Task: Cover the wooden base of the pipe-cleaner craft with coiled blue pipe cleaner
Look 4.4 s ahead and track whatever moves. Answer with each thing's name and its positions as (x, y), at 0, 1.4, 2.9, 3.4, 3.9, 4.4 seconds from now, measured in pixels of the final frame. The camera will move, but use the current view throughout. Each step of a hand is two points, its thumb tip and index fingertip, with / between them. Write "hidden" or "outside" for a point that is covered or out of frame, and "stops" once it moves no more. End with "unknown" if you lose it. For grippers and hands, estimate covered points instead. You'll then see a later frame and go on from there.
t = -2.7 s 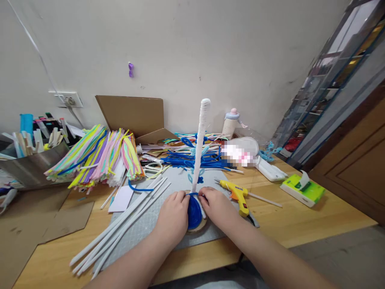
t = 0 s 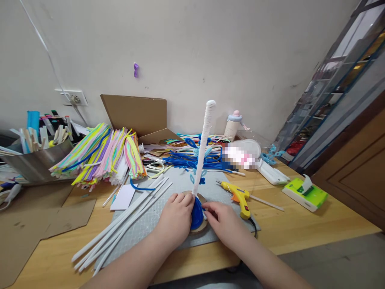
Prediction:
long blue pipe cleaner: (203, 210) (205, 213) (208, 218) (213, 227) (212, 230) (210, 229)
left hand: (192, 211)/(197, 202) (192, 200)/(191, 203) (190, 208)/(204, 205) (190, 209)/(204, 205) (194, 211)/(205, 206) (195, 211)/(205, 206)
right hand: (207, 211)/(200, 208) (208, 215)/(200, 212) (210, 220)/(203, 218) (209, 227)/(201, 216) (209, 231)/(201, 217) (212, 232)/(202, 220)

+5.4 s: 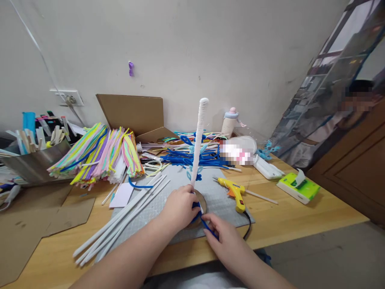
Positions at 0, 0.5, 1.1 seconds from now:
long blue pipe cleaner: (209, 230) (206, 219) (211, 223)
right hand: (207, 229)/(200, 221) (207, 219)/(200, 216) (210, 223)/(206, 224)

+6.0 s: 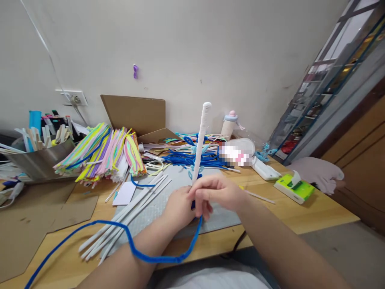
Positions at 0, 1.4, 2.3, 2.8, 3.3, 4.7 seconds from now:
long blue pipe cleaner: (150, 259) (190, 248) stops
right hand: (194, 191)/(186, 199) (207, 204)/(198, 198) (215, 207)/(208, 197) (215, 208)/(209, 199) (215, 209)/(208, 199) (212, 214)/(206, 197)

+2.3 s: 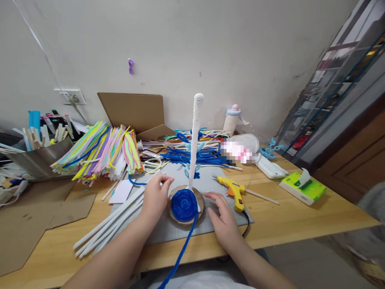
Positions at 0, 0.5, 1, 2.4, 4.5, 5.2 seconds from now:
long blue pipe cleaner: (182, 253) (182, 253) (182, 253) (182, 253) (128, 239) (165, 242)
left hand: (175, 182)/(175, 185) (155, 166)/(153, 172) (146, 171)/(139, 181) (160, 190)/(166, 202) (129, 259)/(134, 234) (175, 200)/(177, 180)
right hand: (211, 209)/(205, 197) (212, 210)/(205, 199) (211, 210)/(205, 200) (209, 215)/(202, 197) (207, 213)/(198, 210) (212, 219)/(203, 203)

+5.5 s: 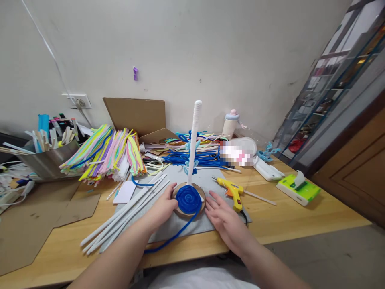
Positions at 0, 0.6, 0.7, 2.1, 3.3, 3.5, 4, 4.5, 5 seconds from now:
long blue pipe cleaner: (168, 242) (168, 242) (168, 242) (197, 226) (201, 230) stops
yellow hot glue gun: (233, 189) (233, 189) (233, 189) (233, 189) (251, 170) (246, 173) (215, 185) (211, 183) (211, 182)
left hand: (178, 206)/(179, 183) (181, 235)/(180, 205) (178, 227)/(178, 200) (191, 188)/(195, 186) stops
right hand: (211, 211)/(208, 190) (194, 183)/(193, 174) (197, 187)/(195, 176) (206, 185)/(204, 188) (250, 167)/(247, 178) (237, 176)/(236, 178) (212, 190)/(210, 191) (207, 186)/(205, 187) (207, 186)/(206, 188)

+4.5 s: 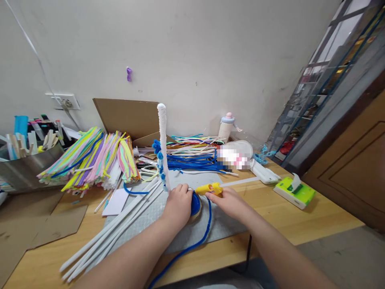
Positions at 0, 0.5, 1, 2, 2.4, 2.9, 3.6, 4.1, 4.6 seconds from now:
yellow hot glue gun: (211, 189) (211, 189) (210, 189) (209, 189) (211, 189) (215, 193) (217, 197) (219, 201) (221, 208)
right hand: (207, 193)/(204, 193) (207, 193)/(205, 194) (207, 193)/(204, 194) (206, 193)/(204, 195) (208, 194)/(206, 196) (212, 197)/(210, 199) (214, 200)/(211, 202) (216, 205)/(213, 208) (217, 213)/(215, 217)

